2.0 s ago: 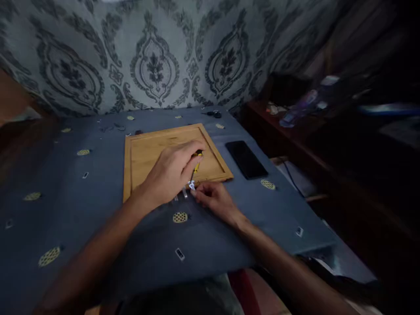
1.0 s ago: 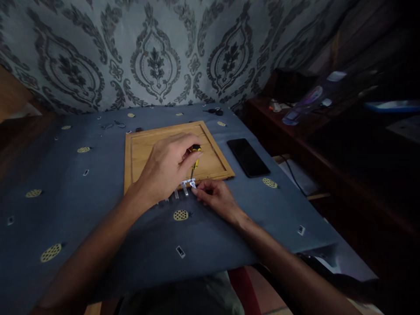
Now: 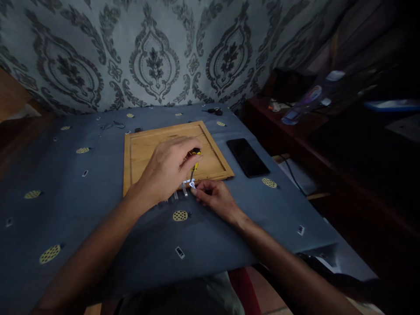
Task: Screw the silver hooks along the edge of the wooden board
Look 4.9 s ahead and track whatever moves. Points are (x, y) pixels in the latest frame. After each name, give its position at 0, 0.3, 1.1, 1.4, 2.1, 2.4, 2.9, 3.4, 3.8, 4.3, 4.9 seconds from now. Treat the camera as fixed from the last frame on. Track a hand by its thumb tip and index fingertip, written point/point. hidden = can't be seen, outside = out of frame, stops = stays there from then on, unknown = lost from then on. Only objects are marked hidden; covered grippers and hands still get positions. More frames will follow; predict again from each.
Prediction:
yellow and black screwdriver: (196, 165) (195, 165) (196, 165) (196, 166) (195, 157) (179, 144) (162, 154) stops
left hand: (198, 155)/(204, 153) (199, 156)/(203, 156) (200, 154)/(207, 154) (200, 155)/(204, 160) (196, 147)/(202, 145) (173, 138)/(173, 132) (152, 156)/(153, 153) (117, 139)/(112, 133) unknown

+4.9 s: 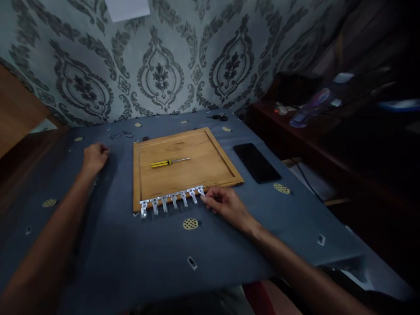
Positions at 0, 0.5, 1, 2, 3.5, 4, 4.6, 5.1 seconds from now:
left hand: (107, 152)/(108, 152) (187, 174)/(187, 174) (196, 183)/(201, 185) (199, 184)/(201, 186) (204, 203)/(197, 192) (204, 201)/(198, 192) stops
right hand: (197, 196)/(207, 204) (198, 195)/(207, 205) (195, 197)/(207, 203) (195, 197)/(206, 203) (201, 197)/(206, 204) (201, 196)/(208, 204) (207, 183)/(208, 186) (204, 182)/(204, 184)

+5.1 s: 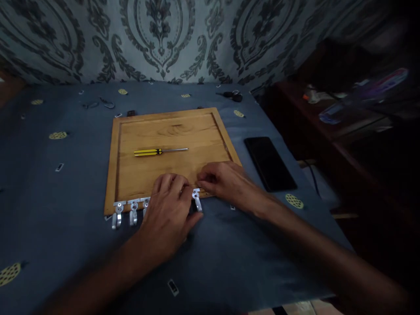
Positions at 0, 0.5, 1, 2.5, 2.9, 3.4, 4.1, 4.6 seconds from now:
right hand: (200, 182)/(200, 184) (202, 181)/(202, 186) (204, 181)/(205, 185) (202, 194)/(199, 199) (198, 192)/(194, 193) (194, 192)/(196, 197) (206, 198)/(200, 197) (203, 198)/(196, 200)

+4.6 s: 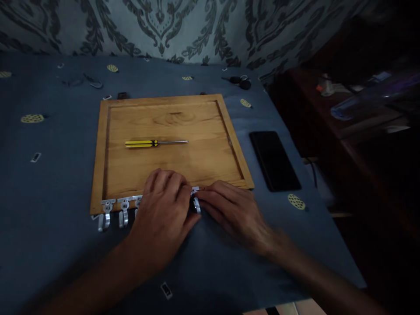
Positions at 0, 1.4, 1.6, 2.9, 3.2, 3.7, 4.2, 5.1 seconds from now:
left hand: (196, 209)/(191, 191) (196, 208)/(191, 191) (196, 209)/(191, 191) (193, 205)/(191, 193) (194, 205)/(194, 194) (197, 189)/(194, 182) (205, 193)/(191, 187) (201, 188)/(190, 185)
right hand: (202, 199)/(194, 200) (201, 194)/(195, 194) (200, 195)/(195, 197) (198, 209)/(197, 216) (198, 208)/(200, 222) stops

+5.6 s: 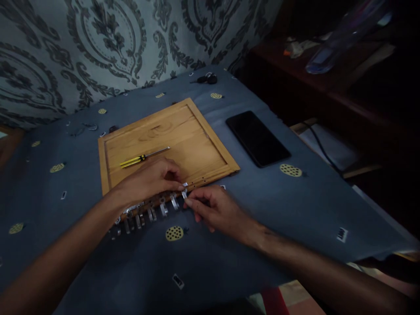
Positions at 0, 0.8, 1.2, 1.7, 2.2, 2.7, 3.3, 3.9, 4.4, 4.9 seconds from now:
yellow and black screwdriver: (143, 157) (143, 157) (143, 157) (143, 157) (143, 157) (141, 158) (143, 180) (159, 179) (165, 180) (166, 180)
left hand: (184, 187)/(178, 186) (184, 187)/(179, 187) (184, 186)/(179, 188) (183, 187)/(179, 188) (164, 167)/(164, 170) (132, 164)/(134, 161) (132, 179)/(126, 172) (150, 169)/(151, 167) (160, 171)/(159, 169) (164, 171)/(162, 171)

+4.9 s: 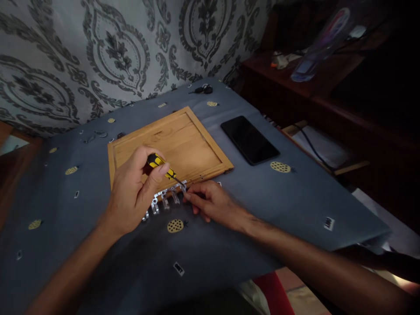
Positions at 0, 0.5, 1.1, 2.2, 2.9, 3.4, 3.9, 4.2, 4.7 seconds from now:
yellow and black screwdriver: (167, 171) (167, 173) (171, 173) (174, 173) (174, 171) (175, 174) (173, 174) (175, 175) (176, 176)
left hand: (165, 163)/(163, 164) (166, 165)/(165, 167) (165, 170)/(171, 149) (163, 163)/(160, 150) (162, 167)/(164, 153) (163, 167)/(166, 153) (161, 166)/(164, 158) (167, 169)/(165, 155) (166, 168)/(170, 156)

